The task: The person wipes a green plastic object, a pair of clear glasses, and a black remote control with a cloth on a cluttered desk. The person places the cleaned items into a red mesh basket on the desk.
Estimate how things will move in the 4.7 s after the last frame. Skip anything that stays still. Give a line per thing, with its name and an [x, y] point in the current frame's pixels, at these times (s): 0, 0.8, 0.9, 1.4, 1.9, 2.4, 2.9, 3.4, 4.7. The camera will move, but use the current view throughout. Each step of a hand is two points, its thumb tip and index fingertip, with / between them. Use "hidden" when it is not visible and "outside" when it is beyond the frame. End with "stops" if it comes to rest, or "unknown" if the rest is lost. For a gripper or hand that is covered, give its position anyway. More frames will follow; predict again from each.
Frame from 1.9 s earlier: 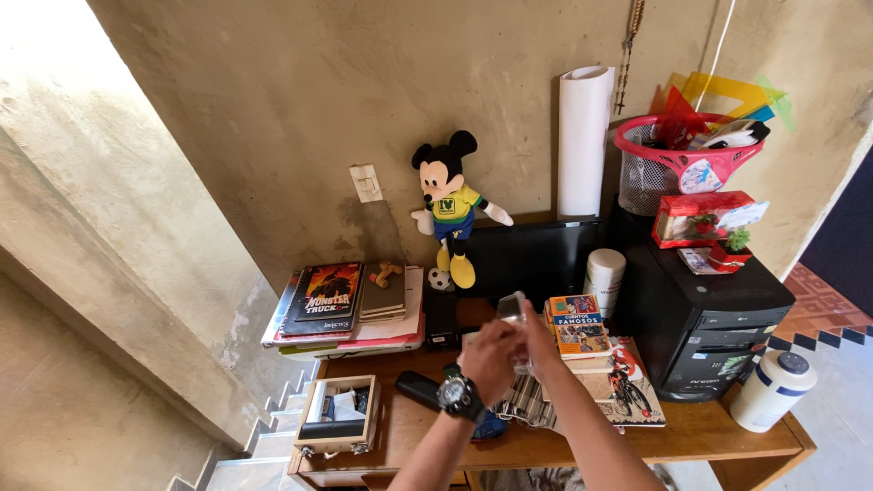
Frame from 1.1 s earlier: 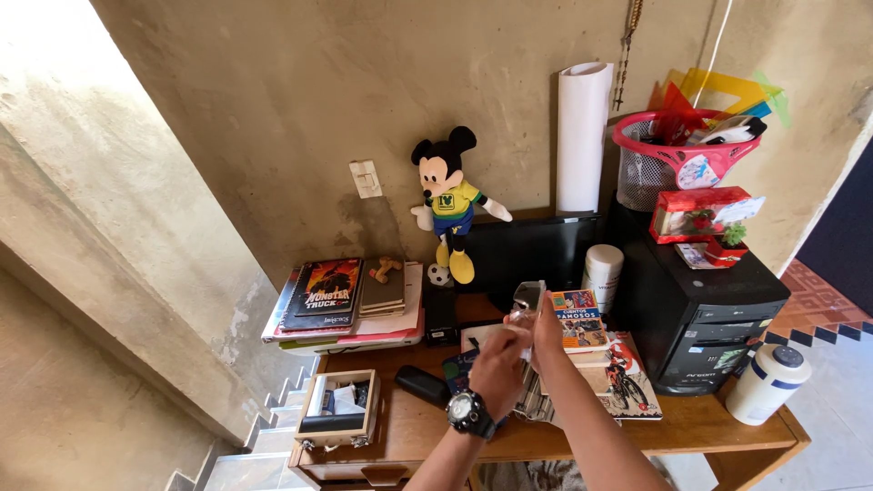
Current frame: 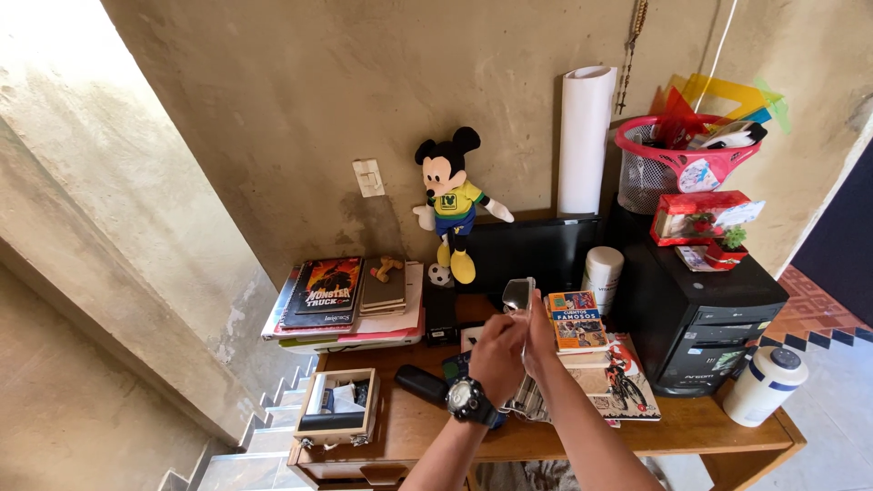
clear safety glasses: [520, 308] [530, 318] [530, 316] [527, 312] [502, 320] stops
pale pink cloth: [520, 322] [507, 348] [507, 347] [511, 338] [497, 312] [500, 310] [498, 322] [493, 329] [488, 353]
left hand: [517, 339]/[530, 322] [502, 356]/[509, 349] [502, 356]/[508, 350] [508, 352]/[513, 344] [501, 330]/[505, 325] [500, 319]/[505, 315] [496, 323]/[502, 317] [485, 312]/[489, 306] [489, 319]/[484, 321]
right hand: [537, 292]/[510, 310] [568, 296]/[530, 310] [571, 297]/[529, 308] [559, 292]/[531, 288] [506, 321]/[498, 338] [502, 321]/[494, 348] [505, 313]/[504, 350] [515, 315]/[495, 354] [519, 301]/[500, 335]

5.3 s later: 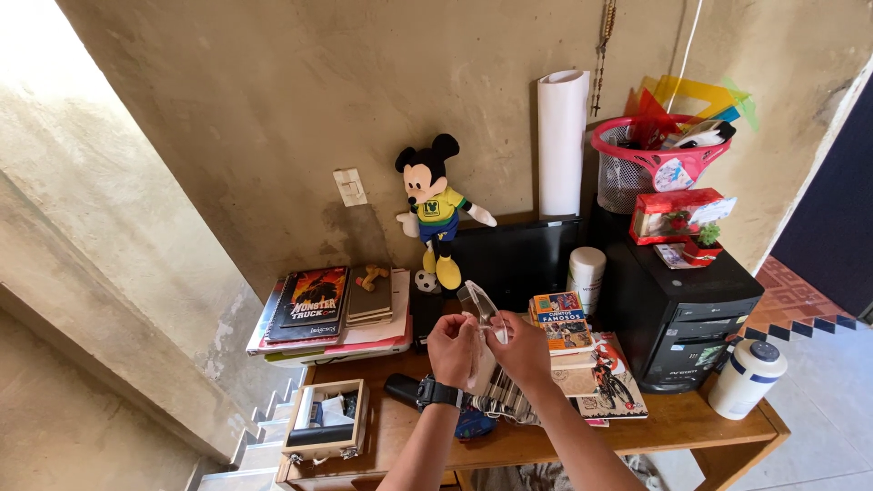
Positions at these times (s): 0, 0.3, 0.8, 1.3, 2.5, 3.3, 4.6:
clear safety glasses: [486, 311] [484, 311] [481, 309] [469, 317] [473, 317] [470, 320] [480, 315]
pale pink cloth: [479, 355] [478, 355] [464, 346] [462, 340] [459, 343] [443, 322] [468, 318]
left hand: [472, 320]/[470, 321] [475, 322]/[472, 324] [464, 322]/[463, 318] [453, 331]/[450, 310] [450, 345]/[454, 311] [441, 316]/[442, 306] [460, 323]/[478, 309]
right hand: [485, 332]/[496, 315] [488, 331]/[498, 307] [500, 325]/[499, 300] [487, 328]/[482, 303] stops

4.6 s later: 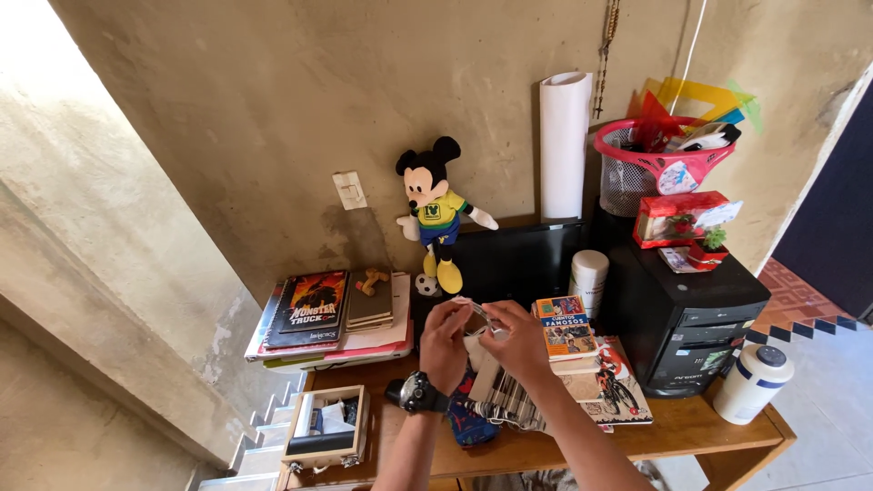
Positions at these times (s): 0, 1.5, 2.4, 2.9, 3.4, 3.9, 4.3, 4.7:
clear safety glasses: [479, 316] [477, 321] [486, 320] [487, 317] [495, 311] [496, 310] [502, 313] [504, 318]
pale pink cloth: [467, 319] [468, 356] [451, 353] [473, 325] [491, 323] [488, 322] [496, 316] [498, 320]
left hand: [458, 324]/[476, 311] [455, 321]/[464, 319] [456, 340]/[454, 333] [478, 328]/[490, 318] [484, 330]/[499, 314] [476, 326]/[495, 320] [489, 327]/[503, 325] [494, 332]/[506, 333]
right hand: [488, 330]/[484, 304] [483, 348]/[480, 300] [492, 337]/[494, 301] [490, 333]/[491, 300] [497, 328]/[501, 295] [495, 327]/[502, 295] [487, 329]/[498, 301] [488, 332]/[499, 304]

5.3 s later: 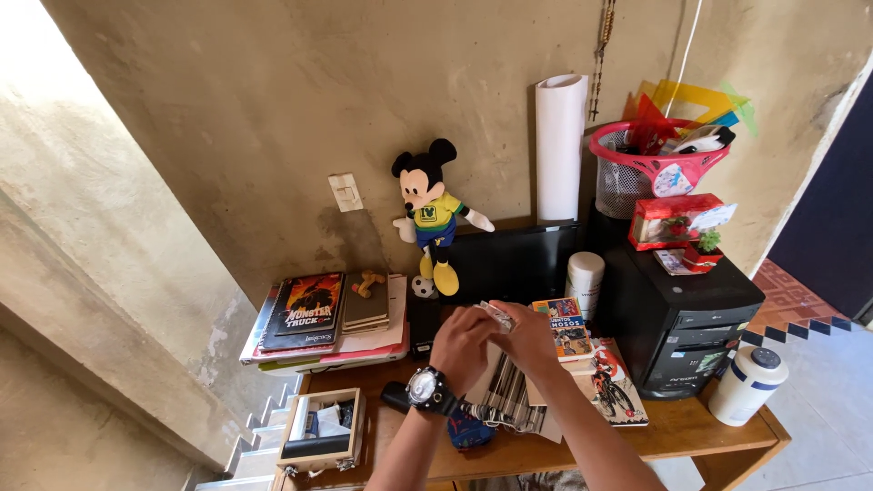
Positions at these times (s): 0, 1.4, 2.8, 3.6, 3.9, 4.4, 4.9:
clear safety glasses: [495, 315] [483, 315] [446, 406] [444, 392] [446, 374] [461, 325] [524, 269]
pale pink cloth: [488, 318] [443, 338] [419, 433] [425, 441] [425, 441] [425, 441] hidden
left hand: [486, 334]/[500, 333] [425, 331]/[431, 323] [410, 437]/[410, 429] [408, 424]/[407, 412] [409, 372]/[415, 370] [417, 315]/[428, 317] [474, 256]/[476, 248]
right hand: [485, 333]/[489, 301] [476, 330]/[486, 303] [442, 426]/[448, 404] [441, 414]/[451, 391] [445, 396]/[456, 368] [460, 344]/[475, 318] [536, 291]/[554, 262]

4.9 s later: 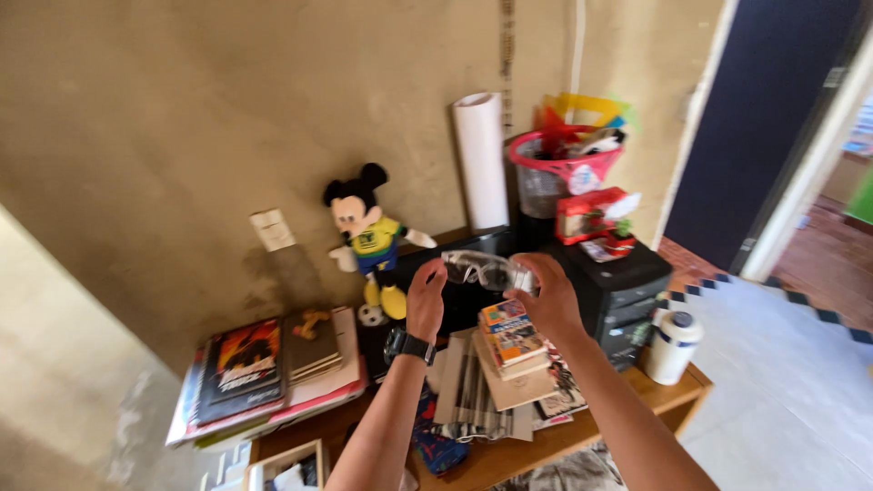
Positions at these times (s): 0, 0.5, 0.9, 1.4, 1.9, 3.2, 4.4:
clear safety glasses: [487, 271] [554, 201] [574, 136] [559, 130] [549, 151] [557, 158] [575, 153]
left hand: [435, 268]/[434, 259] [508, 205]/[511, 190] [535, 148]/[531, 137] [533, 142]/[522, 126] [532, 166]/[529, 154] [536, 168]/[526, 156] [448, 255]/[436, 237]
right hand: [504, 291]/[516, 260] [591, 218]/[595, 186] [613, 148]/[612, 117] [593, 131]/[585, 106] [578, 142]/[561, 126] [571, 139]/[564, 135] [517, 208]/[510, 204]

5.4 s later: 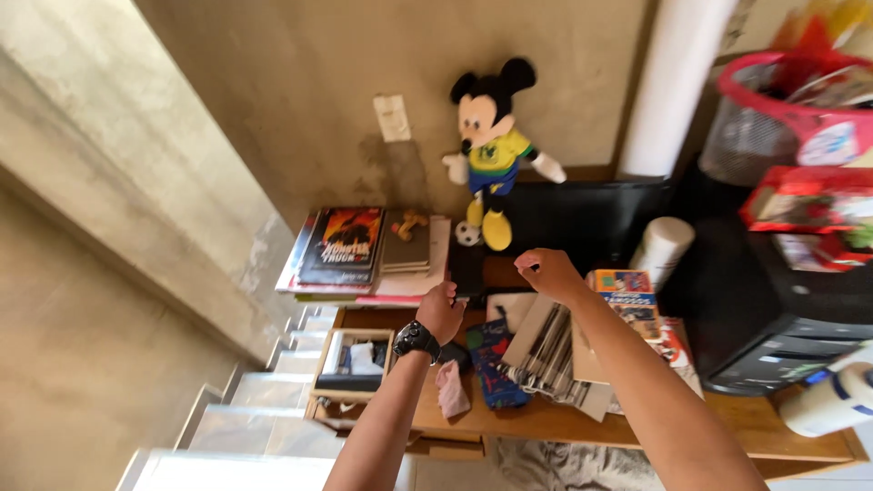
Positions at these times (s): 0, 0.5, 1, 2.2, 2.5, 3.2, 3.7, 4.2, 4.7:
pale pink cloth: [452, 390] [452, 390] [439, 379] [408, 327] [435, 320] [488, 328] [488, 347] [479, 327] [525, 334]
black glasses case: [454, 355] [454, 355] [434, 353] [442, 327] [476, 325] [526, 334] [531, 346] [530, 316] [508, 335]
left hand: [461, 302]/[452, 287] [432, 367]/[424, 355] [459, 411]/[457, 399] [420, 334]/[410, 336] [447, 316]/[441, 313] [486, 308]/[463, 294] [486, 335]/[469, 318] [481, 320]/[460, 300] [517, 332]/[521, 321]
right hand: [524, 270]/[518, 265] [480, 334]/[473, 329] [453, 352]/[452, 341] [448, 329]/[451, 316] [493, 314]/[487, 311] [568, 329]/[547, 314] [571, 333]/[544, 325] [577, 296]/[548, 293] [548, 315]/[531, 315]

